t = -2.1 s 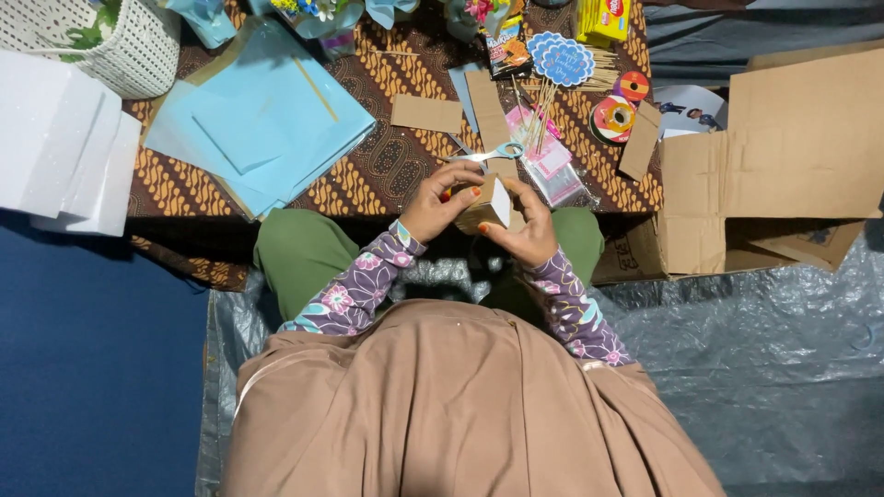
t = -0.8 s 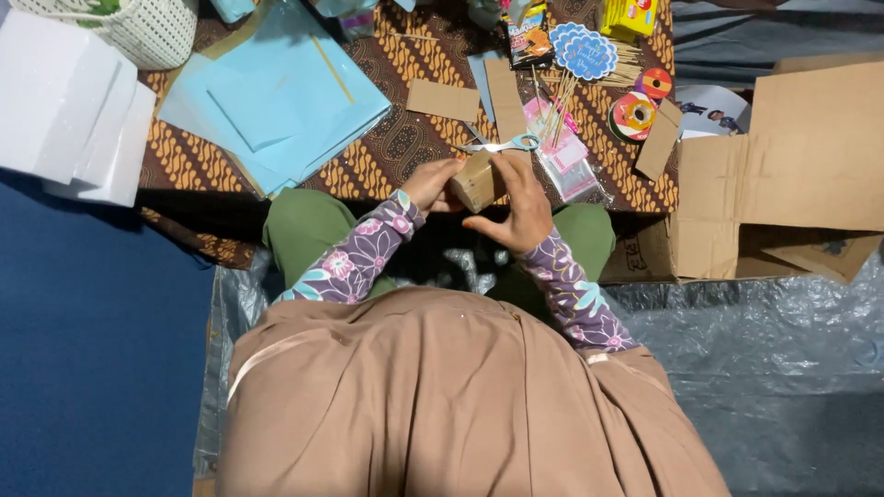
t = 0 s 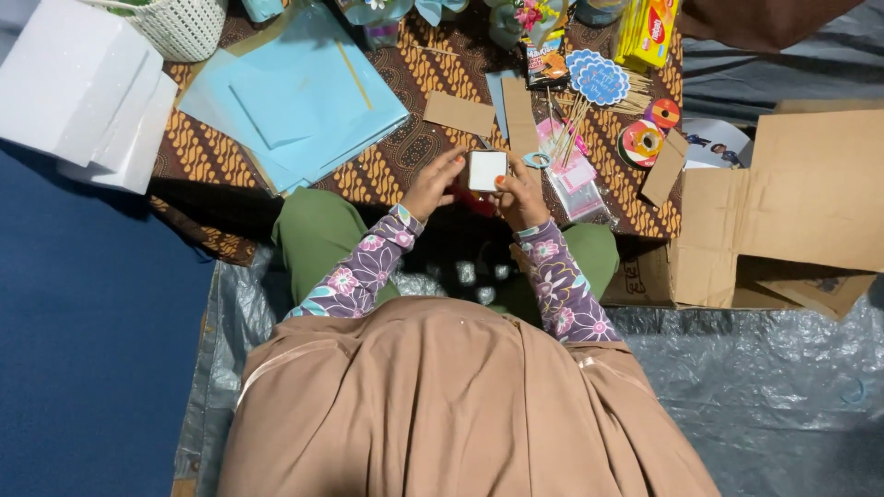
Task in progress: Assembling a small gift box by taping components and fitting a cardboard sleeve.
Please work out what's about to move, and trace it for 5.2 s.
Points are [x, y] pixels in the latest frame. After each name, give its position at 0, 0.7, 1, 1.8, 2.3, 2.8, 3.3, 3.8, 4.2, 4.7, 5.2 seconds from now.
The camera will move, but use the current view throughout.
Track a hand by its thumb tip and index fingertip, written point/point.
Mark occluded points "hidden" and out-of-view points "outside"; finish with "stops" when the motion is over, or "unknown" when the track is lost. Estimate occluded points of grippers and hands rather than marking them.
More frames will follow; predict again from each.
small cardboard-wrapped white foam box: [486, 171] [485, 177] [479, 171] [500, 184] [510, 186] [506, 187] [505, 192] [487, 221] [468, 204] stops
left hand: [462, 162]/[463, 150] [479, 174]/[467, 147] [472, 169]/[464, 148] [493, 213]/[491, 166] [494, 216]/[485, 166] [492, 223]/[488, 157] [485, 203]/[487, 171] [479, 241]/[516, 192] [456, 222]/[470, 177] [452, 198]/[463, 182] [456, 178]/[457, 182]
right hand: [499, 181]/[501, 153] [495, 187]/[505, 153] [481, 197]/[502, 144] [492, 213]/[509, 156] [500, 198]/[528, 153] [489, 198]/[513, 158] [506, 190]/[504, 154] [485, 222]/[472, 198] [536, 196]/[497, 158] [465, 235]/[474, 179] [455, 227]/[466, 177]

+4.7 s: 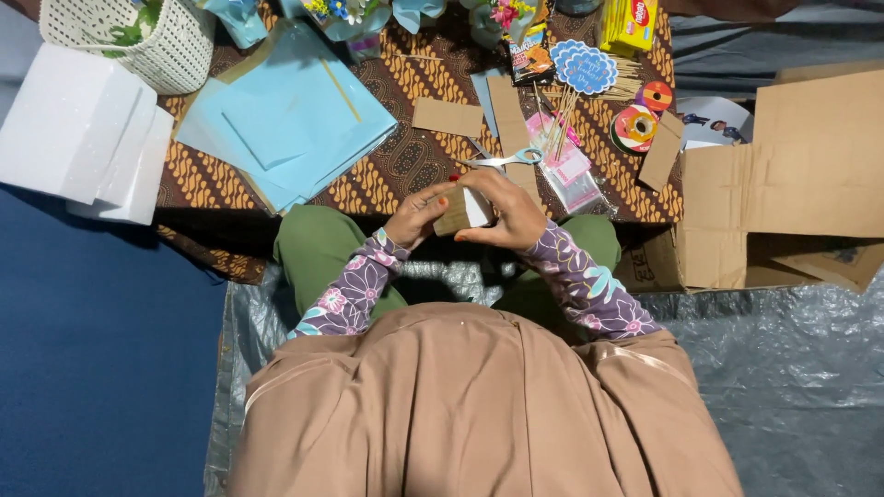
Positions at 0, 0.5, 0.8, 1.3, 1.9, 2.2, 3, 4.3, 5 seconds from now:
small cardboard-wrapped white foam box: [463, 210] [459, 206] [452, 198] [404, 187] [386, 194] [440, 199] [484, 181] [490, 187] [494, 194]
strip of clear tape: hidden hidden hidden hidden hidden hidden hidden [512, 255] [495, 245]
left hand: [443, 200]/[453, 183] [444, 181]/[445, 184] [435, 168]/[434, 180] [384, 162]/[385, 176] [365, 169]/[368, 178] [422, 175]/[421, 186] [475, 154]/[469, 164] [490, 161]/[482, 166] [495, 168]/[491, 170]
right hand: [455, 238]/[458, 182] [445, 231]/[451, 180] [446, 232]/[460, 155] [522, 230]/[531, 213] [513, 237]/[515, 224] [497, 212]/[495, 203] [485, 209]/[492, 213] [532, 276]/[538, 285] [497, 255]/[503, 263]

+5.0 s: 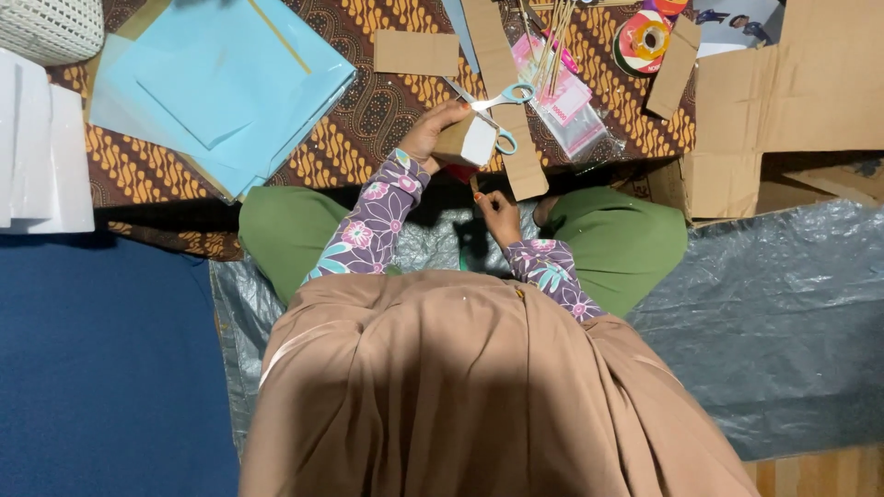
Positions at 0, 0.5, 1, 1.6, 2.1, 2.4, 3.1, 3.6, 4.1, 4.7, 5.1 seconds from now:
small cardboard-wrapped white foam box: [467, 141] [466, 143] [467, 145] [462, 139] [462, 136] [464, 137] [457, 107] [477, 54] [492, 44] [502, 40] [510, 50]
red tape dispenser: [460, 173] [459, 172] [461, 175] [458, 171] [458, 169] [457, 171] [417, 137] stops
strip of clear tape: [474, 186] [478, 198] [478, 198] [478, 198] [477, 197] [477, 196] [523, 220] [530, 112] [538, 68] [546, 52] [553, 44]
left hand: [464, 109]/[460, 111] [467, 112]/[462, 114] [466, 112]/[460, 115] [460, 106]/[455, 111] [461, 103]/[455, 106] [463, 104]/[459, 107] [439, 65]/[443, 78] [442, 15]/[466, 14] [459, 3]/[479, 6] [462, 2]/outside [476, 8]/outside
right hand: [476, 198]/[484, 205] [493, 202]/[490, 213] [487, 218]/[484, 215] [472, 178]/[472, 173] [473, 176]/[472, 172] [479, 227]/[478, 224] [530, 235]/[526, 223] [552, 131]/[535, 109] [553, 84]/[540, 63] [569, 62]/[563, 39] [573, 56]/[569, 34]

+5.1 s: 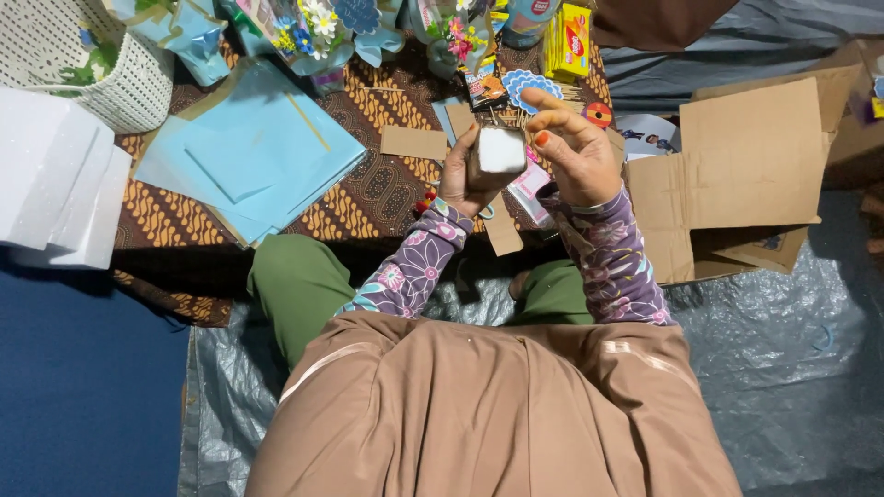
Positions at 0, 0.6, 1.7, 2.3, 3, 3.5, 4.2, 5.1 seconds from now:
small cardboard-wrapped white foam box: [497, 155] [502, 162] [516, 172] [514, 180] [524, 220] [526, 229] [527, 209] [513, 137]
left hand: [474, 128]/[496, 126] [478, 133]/[499, 135] [492, 143]/[500, 146] [494, 150]/[496, 155] [511, 191]/[512, 193] [513, 208]/[520, 202] [510, 176]/[525, 171] [486, 108]/[502, 110]
right hand: [537, 142]/[533, 130] [528, 141]/[526, 125] [527, 142]/[528, 120] [527, 157]/[523, 138] [540, 201]/[537, 167] [548, 218]/[564, 196] [556, 186]/[518, 164] [520, 179]/[515, 186]

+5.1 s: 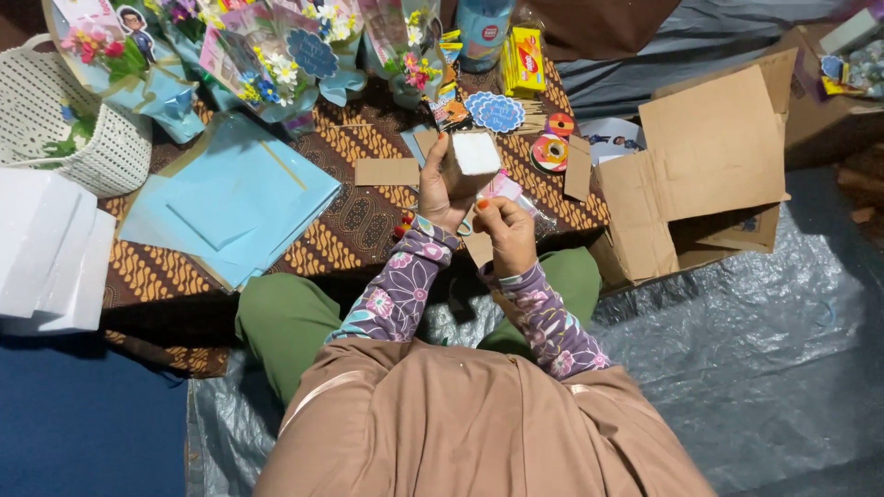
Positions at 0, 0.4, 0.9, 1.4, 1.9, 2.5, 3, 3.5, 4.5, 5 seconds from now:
small cardboard-wrapped white foam box: [471, 163] [474, 173] [473, 171] [459, 193] [454, 195] [464, 200] [463, 209] [452, 197] [427, 185] [439, 210]
left hand: [442, 139]/[458, 139] [446, 150]/[457, 150] [441, 150]/[451, 153] [438, 166]/[452, 168] [433, 167]/[449, 169] [436, 179]/[446, 180] [429, 194]/[430, 164] [454, 205]/[436, 174] [406, 175]/[413, 179] [442, 253]/[416, 177]
right hand: [481, 202]/[478, 208] [472, 203]/[475, 216] [470, 201]/[480, 206] [450, 242]/[466, 175] [445, 224]/[454, 178] [459, 234]/[477, 151] [471, 236]/[454, 159] [464, 217]/[443, 150] [426, 211]/[443, 166] [451, 229]/[447, 183]

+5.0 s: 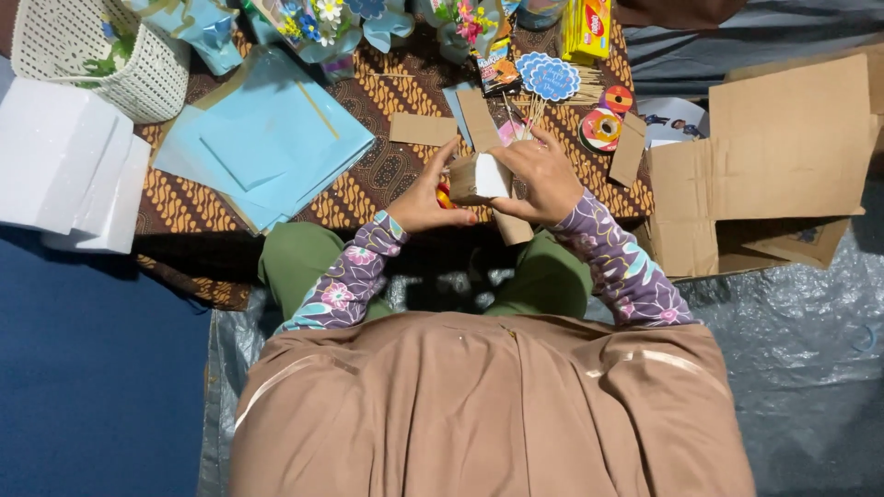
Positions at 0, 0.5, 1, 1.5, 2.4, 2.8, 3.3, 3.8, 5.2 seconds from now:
small cardboard-wrapped white foam box: [479, 178] [467, 179] [468, 183] [464, 187] [398, 172] [450, 164] [473, 168] [478, 173] [480, 180]
red tape dispenser: [446, 196] [446, 196] [446, 196] [446, 196] [446, 196] [444, 208] [443, 213] [442, 214] [454, 215]
left hand: [477, 225]/[459, 139] [476, 210]/[463, 159] [488, 213]/[464, 158] [479, 215]/[462, 170] [421, 190]/[397, 158] [468, 181]/[445, 150] [482, 183]/[462, 154] [484, 191]/[468, 157] [488, 197]/[469, 166]
right hand: [490, 201]/[492, 149] [480, 217]/[491, 126] [457, 234]/[487, 144] [479, 233]/[487, 153] [510, 246]/[506, 244] [470, 225]/[467, 217] [460, 225]/[465, 228] [463, 232]/[466, 235] [480, 275]/[485, 280]

